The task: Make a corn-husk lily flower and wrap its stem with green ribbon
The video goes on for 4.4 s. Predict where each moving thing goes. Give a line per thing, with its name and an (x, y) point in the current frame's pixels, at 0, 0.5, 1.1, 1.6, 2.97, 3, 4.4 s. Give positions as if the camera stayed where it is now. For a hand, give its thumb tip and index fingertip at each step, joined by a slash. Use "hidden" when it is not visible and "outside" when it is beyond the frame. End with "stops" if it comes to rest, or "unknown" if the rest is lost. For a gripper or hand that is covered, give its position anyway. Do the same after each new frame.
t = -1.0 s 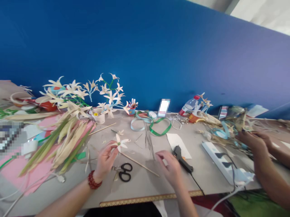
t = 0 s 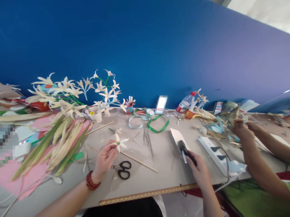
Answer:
right hand: (188, 157)/(187, 151) (177, 153)/(177, 153) (176, 152)/(175, 152) (168, 150)/(166, 151) (147, 140)/(147, 141) (145, 139)/(145, 141) (160, 144)/(158, 138)

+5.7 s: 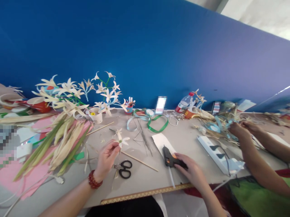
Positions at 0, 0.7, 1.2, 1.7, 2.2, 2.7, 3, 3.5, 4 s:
white corn-husk lily flower: (121, 141) (121, 141) (121, 141) (121, 141) (132, 157) (135, 152) (134, 147) (131, 144) (131, 145)
black hot glue gun: (171, 160) (170, 160) (180, 153) (176, 154) (161, 142) (140, 139) (138, 137) stops
left hand: (119, 147)/(120, 147) (119, 147)/(120, 148) (120, 146)/(121, 147) (120, 147)/(120, 148) (132, 160)/(132, 163) (135, 155)/(136, 158) (134, 152)/(135, 153) (130, 149)/(130, 151) (129, 149)/(130, 152)
right hand: (177, 164)/(176, 157) (176, 164)/(173, 158) (185, 158)/(184, 152) (182, 159)/(183, 154) (162, 152)/(165, 148) (141, 152)/(144, 149) (139, 157)/(142, 149) (162, 149)/(159, 143) (168, 141)/(165, 133)

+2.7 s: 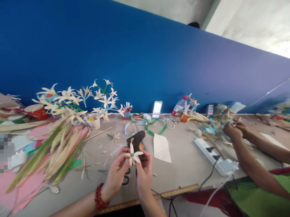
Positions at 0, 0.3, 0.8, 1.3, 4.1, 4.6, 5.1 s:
white corn-husk lily flower: (132, 156) (131, 151) (128, 148) stops
white paper with red print: (162, 148) (162, 148) (162, 148) (161, 148) (160, 156) (163, 157) (163, 157)
left hand: (132, 158)/(133, 161) (131, 156)/(132, 157) (127, 153)/(127, 156) stops
right hand: (138, 156)/(141, 153) (136, 161)/(139, 152) (159, 152)/(156, 146) (165, 144)/(162, 136) (165, 154)/(164, 157) (181, 162)/(179, 165) (177, 146)/(175, 148)

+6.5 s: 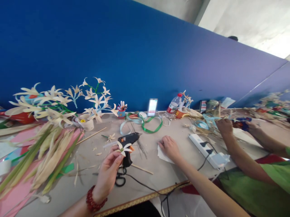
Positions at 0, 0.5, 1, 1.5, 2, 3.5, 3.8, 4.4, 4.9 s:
white paper with red print: (164, 153) (165, 154) (164, 154) (160, 153) (162, 154) (160, 151) (152, 139) (152, 143) (155, 144)
right hand: (159, 142)/(162, 144) (158, 138)/(157, 138) (156, 135)/(158, 128) (156, 133)/(158, 128) (163, 129)/(161, 127) (165, 148)/(167, 147) (161, 145)/(159, 144) (159, 148)/(154, 143) (160, 140)/(156, 138)

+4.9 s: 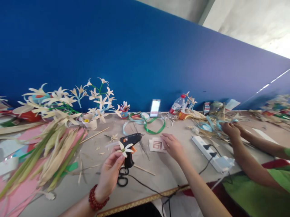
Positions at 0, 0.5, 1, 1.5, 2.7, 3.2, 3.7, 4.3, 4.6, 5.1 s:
white corn-husk lily flower: (124, 149) (128, 154) (131, 162) (128, 167) (126, 153) (116, 148) (105, 142) (114, 147) stops
black hot glue gun: (130, 142) (134, 145) (138, 147) (165, 155) (162, 148) stops
left hand: (123, 155)/(123, 157) (128, 159)/(128, 158) (130, 164)/(134, 163) (128, 169)/(130, 170) (126, 157)/(126, 159) (119, 156)/(119, 160) (106, 148)/(106, 150) (114, 150)/(115, 150) (114, 150)/(115, 151) (116, 151)/(116, 152)
right hand: (162, 141)/(158, 138) (128, 175)/(133, 154) (136, 165)/(138, 154) (171, 161)/(169, 156) (168, 153)/(168, 145) (124, 164)/(121, 148) (131, 139)/(131, 144) (127, 145)/(125, 147) (117, 156)/(116, 152) (118, 154)/(120, 157)

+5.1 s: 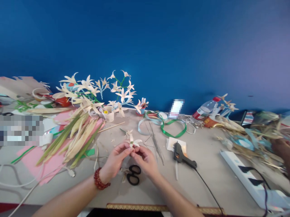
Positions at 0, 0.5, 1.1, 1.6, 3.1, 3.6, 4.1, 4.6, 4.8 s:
white corn-husk lily flower: (132, 143) (134, 145) (125, 137) (124, 135) (126, 135) (126, 136) (126, 137) (127, 138) (128, 143)
black-handled scissors: (131, 174) (131, 174) (131, 174) (131, 174) (148, 178) (151, 164) (145, 162) (141, 174) (137, 171)
left hand: (132, 149)/(131, 150) (132, 149)/(133, 151) (125, 144)/(124, 145) (123, 142)/(122, 143) (125, 141)/(124, 141) (125, 142)/(124, 141) (126, 143)/(125, 143) (126, 144)/(126, 144) (128, 148)/(127, 146)
right hand: (134, 153)/(135, 155) (135, 148)/(136, 149) (125, 160)/(126, 161) (152, 158)/(150, 160) (157, 184)/(156, 182) (155, 170)/(156, 167) (148, 165)/(152, 166) (147, 179)/(147, 171) (142, 178)/(142, 172)

